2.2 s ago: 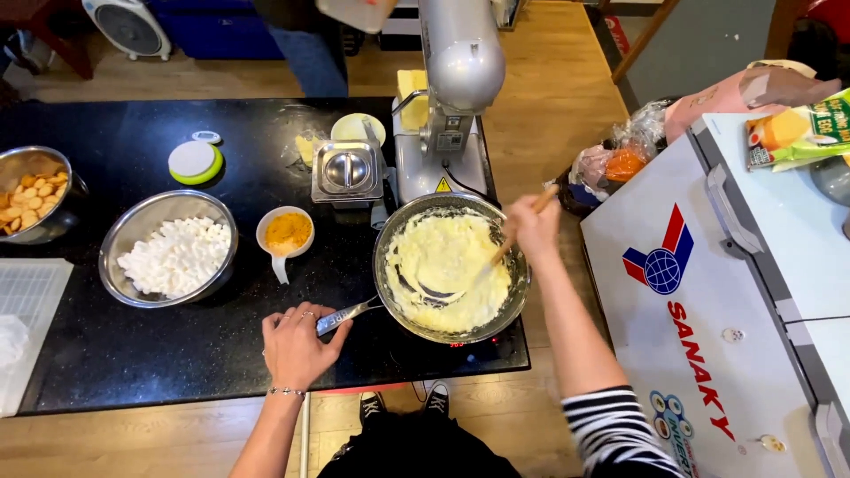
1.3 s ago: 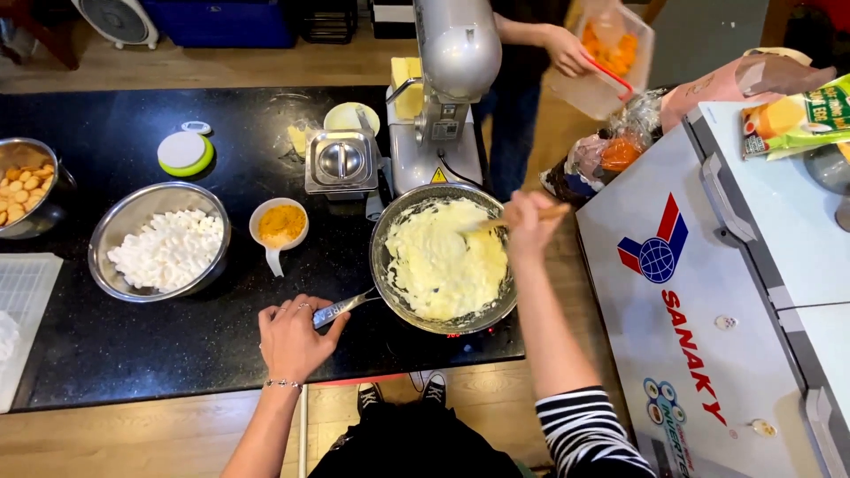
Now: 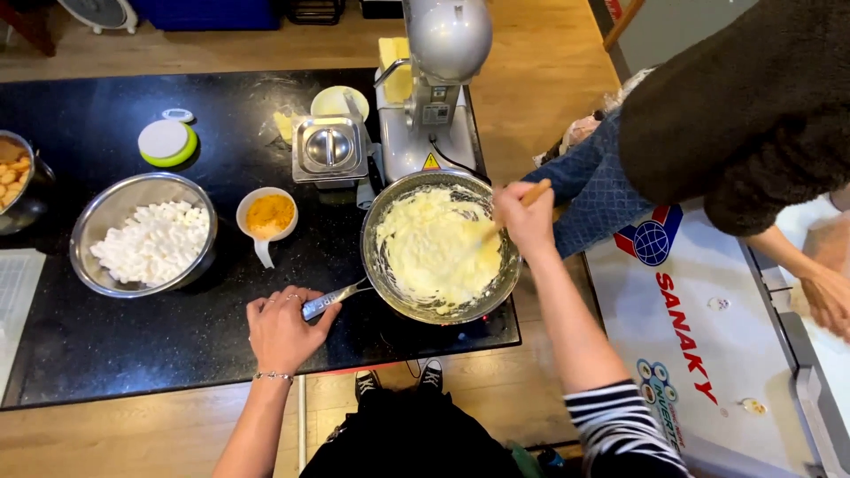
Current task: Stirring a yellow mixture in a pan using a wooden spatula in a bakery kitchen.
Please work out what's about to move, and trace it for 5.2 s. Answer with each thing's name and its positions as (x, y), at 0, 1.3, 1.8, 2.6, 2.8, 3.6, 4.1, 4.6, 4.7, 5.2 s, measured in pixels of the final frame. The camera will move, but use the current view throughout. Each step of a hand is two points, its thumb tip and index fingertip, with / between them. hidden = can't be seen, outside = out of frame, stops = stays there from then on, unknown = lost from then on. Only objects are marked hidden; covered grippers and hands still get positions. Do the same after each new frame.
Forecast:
wooden-handled spatula with pale blue head: (494, 230) (496, 212) (472, 248) (504, 228) (479, 256) (503, 225) (486, 236) (518, 209) (498, 217) (509, 217)
left hand: (337, 305)/(319, 303) (337, 311)/(319, 309) (335, 310)/(320, 308) (403, 358)/(401, 353) (357, 329)/(352, 327) (329, 308)/(311, 307) (331, 302)/(313, 302) stops
right hand: (494, 193)/(500, 213) (500, 176)/(507, 203) (486, 208)/(499, 225) (524, 209)/(528, 228) (494, 220)/(507, 240) (521, 202)/(528, 216) (536, 194)/(526, 213) (560, 176)/(543, 208) (550, 183)/(532, 210) (553, 174)/(538, 196)

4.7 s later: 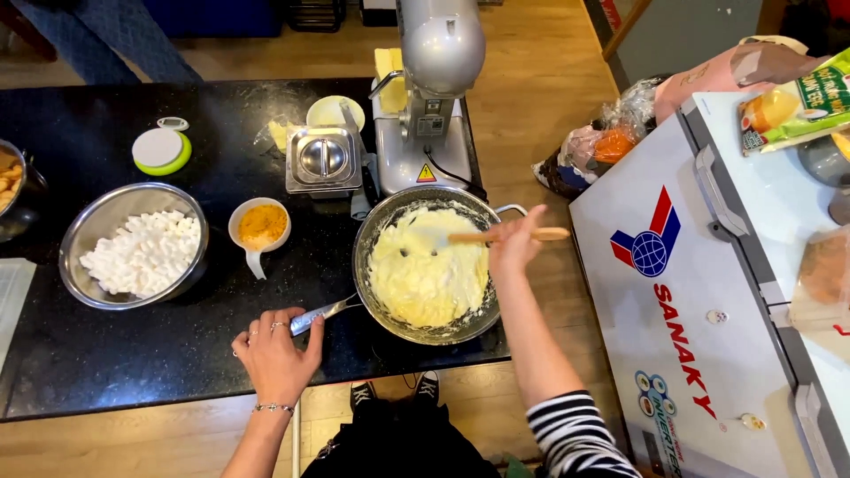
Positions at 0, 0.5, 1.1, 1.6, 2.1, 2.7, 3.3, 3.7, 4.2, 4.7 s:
wooden-handled spatula with pale blue head: (491, 236) (502, 236) (487, 239) (475, 238) (499, 245) (501, 234) (522, 240) (540, 229) (413, 229) (492, 207)
right hand: (543, 203)/(526, 230) (547, 195)/(532, 216) (536, 201)/(523, 230) (529, 203)/(512, 230) (528, 195)/(520, 218) (550, 198)/(536, 223) (569, 208)/(553, 236) (589, 195)/(573, 232) (397, 187)/(412, 210) (509, 177)/(518, 186)

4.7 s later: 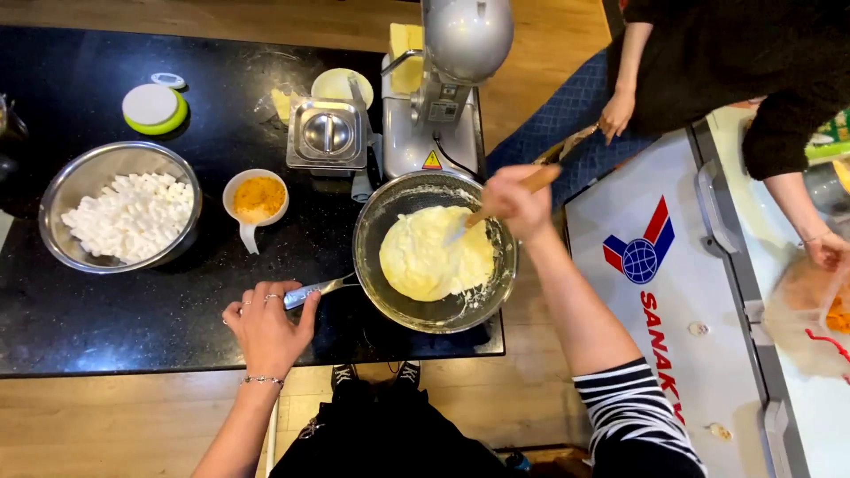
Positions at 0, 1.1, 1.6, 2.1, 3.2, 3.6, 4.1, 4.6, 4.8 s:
wooden-handled spatula with pale blue head: (498, 203) (471, 286) (483, 220) (390, 288) (358, 283) (464, 267) (547, 280) (483, 288) (520, 254)
right hand: (520, 174)/(527, 183) (537, 277)/(503, 300) (539, 210)/(515, 235) (349, 269)/(385, 279) (293, 268)/(319, 280) (455, 283)/(451, 289) (604, 266)/(569, 287) (556, 280)/(523, 296) (581, 246)/(547, 266)

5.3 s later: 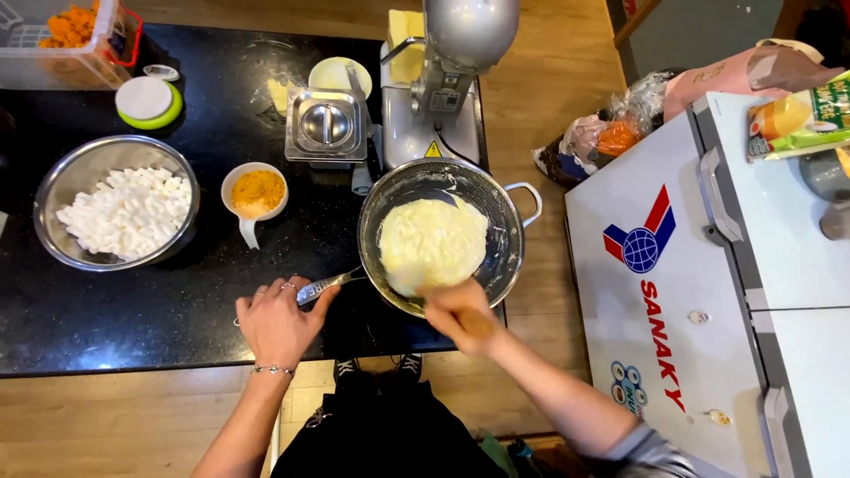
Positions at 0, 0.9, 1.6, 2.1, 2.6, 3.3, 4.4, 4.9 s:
wooden-handled spatula with pale blue head: (445, 301) (483, 250) (478, 250) (517, 228) (483, 258) (481, 249) (461, 247) (504, 231)
left hand: (337, 290)/(306, 295) (334, 289)/(305, 297) (333, 289)/(307, 291) (427, 355)/(424, 342) (464, 391)/(452, 369) (447, 396)/(434, 380) (462, 388)/(452, 366) (460, 380)/(458, 351)
right hand: (424, 297)/(447, 328) (498, 221)/(502, 237) (500, 215)/(508, 231) (532, 213)/(534, 237) (510, 221)/(518, 247) (500, 213)/(519, 229) (483, 211)/(494, 233) (522, 197)/(522, 217)

